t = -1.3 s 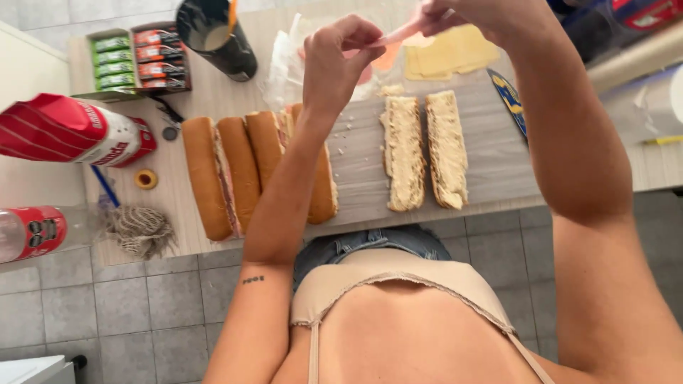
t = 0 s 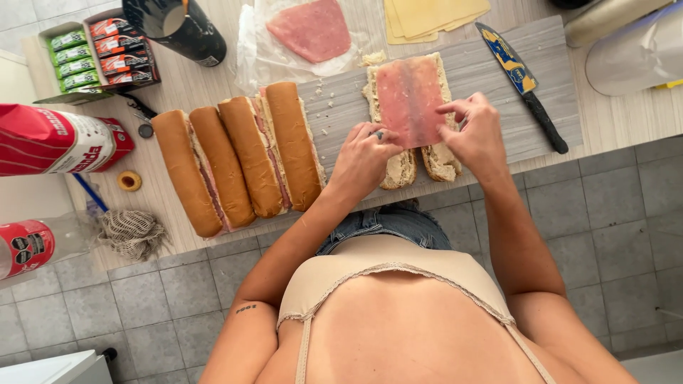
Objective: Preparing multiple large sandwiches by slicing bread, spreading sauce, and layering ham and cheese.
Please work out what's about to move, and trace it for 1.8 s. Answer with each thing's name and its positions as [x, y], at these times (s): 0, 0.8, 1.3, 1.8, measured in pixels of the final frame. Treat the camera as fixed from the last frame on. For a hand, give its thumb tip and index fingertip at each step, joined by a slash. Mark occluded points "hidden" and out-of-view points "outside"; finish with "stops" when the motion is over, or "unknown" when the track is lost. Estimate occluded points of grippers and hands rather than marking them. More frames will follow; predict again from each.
pink ham slice: [311, 30] [311, 30] [285, 31] hidden
left hand: [388, 148]/[397, 153] [326, 41]/[327, 23] [331, 3]/outside outside
right hand: [439, 126]/[436, 110] [344, 11]/[344, 10] [342, 16]/[340, 17] outside

